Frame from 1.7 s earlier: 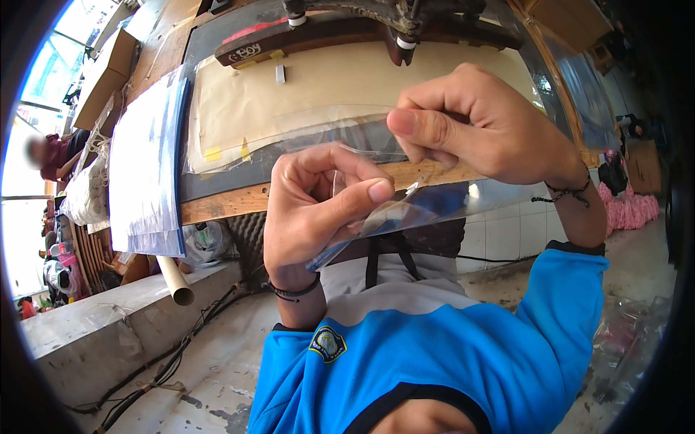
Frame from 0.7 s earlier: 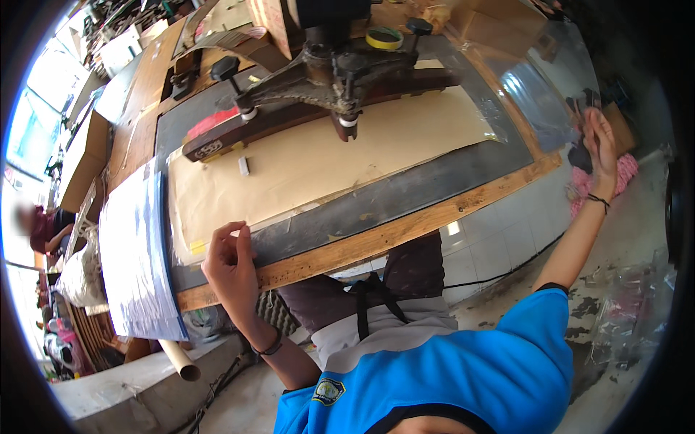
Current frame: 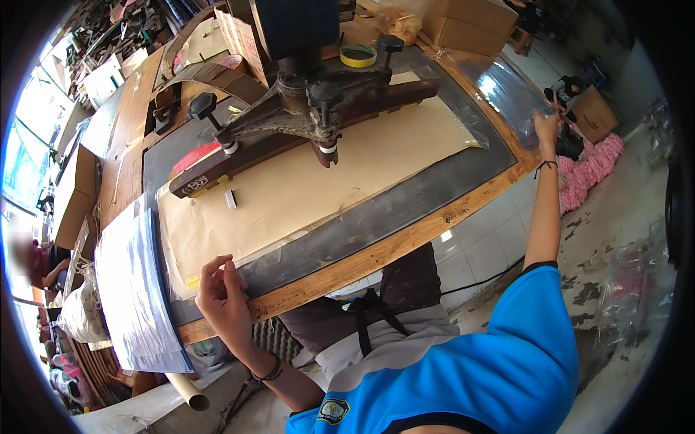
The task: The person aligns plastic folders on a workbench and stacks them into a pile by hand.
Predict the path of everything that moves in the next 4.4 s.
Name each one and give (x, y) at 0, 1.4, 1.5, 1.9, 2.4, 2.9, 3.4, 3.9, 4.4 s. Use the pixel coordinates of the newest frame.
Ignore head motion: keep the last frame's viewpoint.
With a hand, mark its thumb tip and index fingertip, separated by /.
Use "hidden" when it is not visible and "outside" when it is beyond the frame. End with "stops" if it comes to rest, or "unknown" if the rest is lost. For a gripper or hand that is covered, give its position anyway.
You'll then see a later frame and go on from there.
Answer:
left hand: (227, 262)/(230, 258) (150, 216)/(134, 192) (153, 203)/(143, 189) (144, 201)/(142, 194) (140, 201)/(143, 195) (142, 204)/(140, 195) (130, 199)/(130, 195) (156, 215)/(149, 211) (152, 215)/(149, 210)
right hand: (536, 108)/(543, 108) (295, 303)/(305, 279) (297, 303)/(308, 281) (298, 301)/(309, 282) (298, 297)/(308, 278) (298, 297)/(309, 276) (297, 297)/(309, 276) (297, 297)/(308, 274) (295, 295)/(304, 272)

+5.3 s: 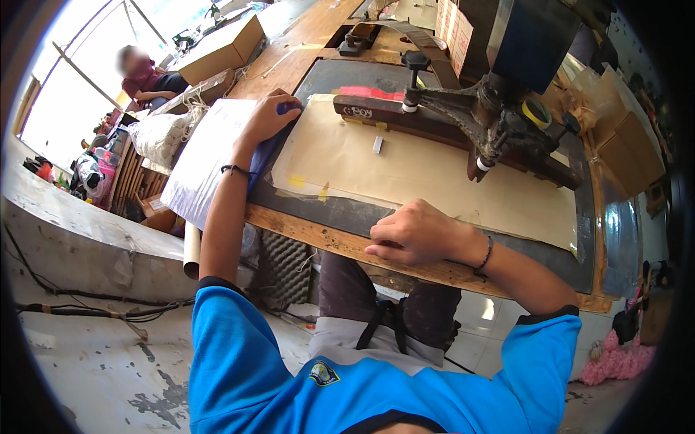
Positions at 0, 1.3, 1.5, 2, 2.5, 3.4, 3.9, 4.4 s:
stack of bluish translucent plastic sheets: (215, 157) (215, 157) (215, 157) (221, 166) (209, 176) (134, 142) (153, 161) (125, 165)
left hand: (297, 112)/(298, 104) (172, 108)/(178, 96) (153, 204)/(148, 204) (198, 202)/(200, 195) (173, 211)/(183, 205) (65, 184)/(59, 168) (88, 195)/(85, 178) (60, 203)/(54, 192)
right hand: (371, 254)/(392, 244) (370, 237)/(388, 231) (311, 191)/(323, 185) (268, 108)/(283, 100) (245, 98)/(272, 98) (231, 41)/(231, 57) (230, 86)/(241, 94) (203, 89)/(226, 98)

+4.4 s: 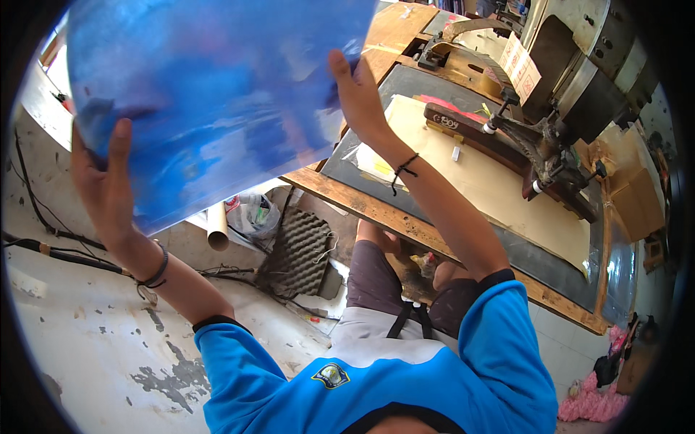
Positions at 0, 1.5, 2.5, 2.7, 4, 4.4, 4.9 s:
stack of bluish translucent plastic sheets: (223, 98) (408, 102) (364, 104) (346, 73) (358, 75) (370, 98) (356, 89)
left hand: (120, 112)/(110, 100) (266, 60)/(299, 62) (228, 108)/(245, 90) (187, 58)/(217, 48) (227, 124)/(245, 102) (240, 121)/(248, 99) (239, 118)/(241, 99)
right hand: (331, 54)/(333, 71) (501, 95)/(505, 81) (458, 79)/(474, 60) unknown

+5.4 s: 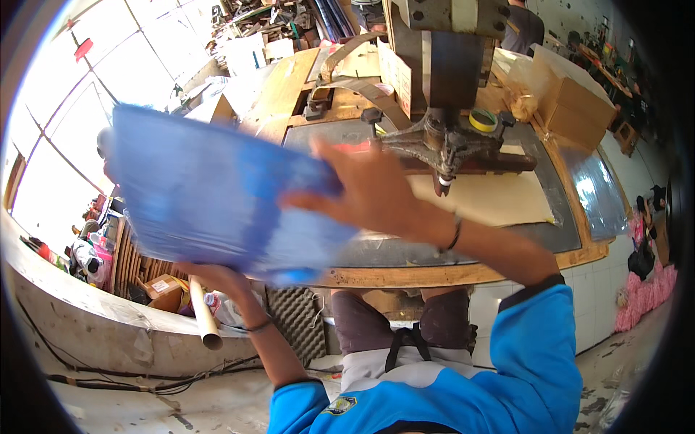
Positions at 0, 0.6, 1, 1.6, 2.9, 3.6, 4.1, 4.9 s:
stack of bluish translucent plastic sheets: (223, 195) (245, 205) (216, 189) (278, 213) (190, 222) (215, 223) (221, 216) (221, 216)
left hand: (165, 256)/(168, 232) (182, 251)/(174, 239) (157, 254)/(154, 230) (179, 262)/(184, 238) (172, 271)/(176, 258) (271, 296)/(258, 278) (255, 279)/(242, 261) (260, 168)/(261, 161)
right hand: (280, 188)/(319, 141) (305, 215)/(327, 171) (278, 181)/(312, 132) (308, 197)/(324, 146) (224, 183)/(249, 194) (256, 164)/(260, 158) (272, 162)/(270, 154) (271, 160)/(265, 155)

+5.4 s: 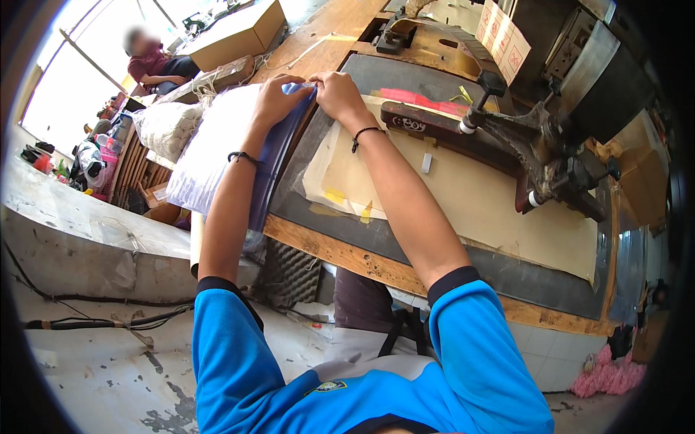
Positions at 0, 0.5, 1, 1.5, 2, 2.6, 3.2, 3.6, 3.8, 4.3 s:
left hand: (311, 90)/(302, 82) (309, 90)/(305, 83) (310, 89)/(304, 81) (311, 89)/(306, 83) (308, 87)/(308, 81) (146, 91)/(153, 85) (300, 73)/(302, 68) stops
right hand: (317, 81)/(310, 78) (316, 82)/(312, 80) (309, 83)/(312, 82) (312, 81)/(314, 81) (313, 83)/(314, 82) (314, 71)/(316, 72) (313, 80)/(309, 79) (303, 75)/(300, 76) stops

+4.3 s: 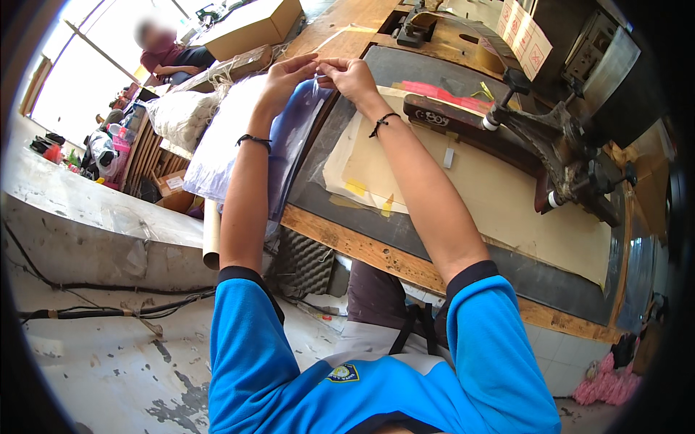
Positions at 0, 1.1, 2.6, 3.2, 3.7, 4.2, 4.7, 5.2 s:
clear plastic sheet: (266, 132) (113, 145) (473, 302) (488, 278) (487, 270) (487, 254) (479, 245) (482, 235)
left hand: (318, 64)/(318, 57) (89, 140)/(84, 142) (441, 248)/(457, 225) (459, 269)/(468, 222) (476, 258)/(484, 208) (485, 224)/(481, 171) (483, 203)/(471, 153) (482, 186)/(470, 136)
right hand: (319, 63)/(317, 64) (323, 78)/(314, 73) (572, 259)/(569, 250) (524, 285)/(540, 254) (548, 267)/(570, 233) (550, 250)/(564, 220) (549, 233)/(558, 202) (547, 218)/(558, 193)

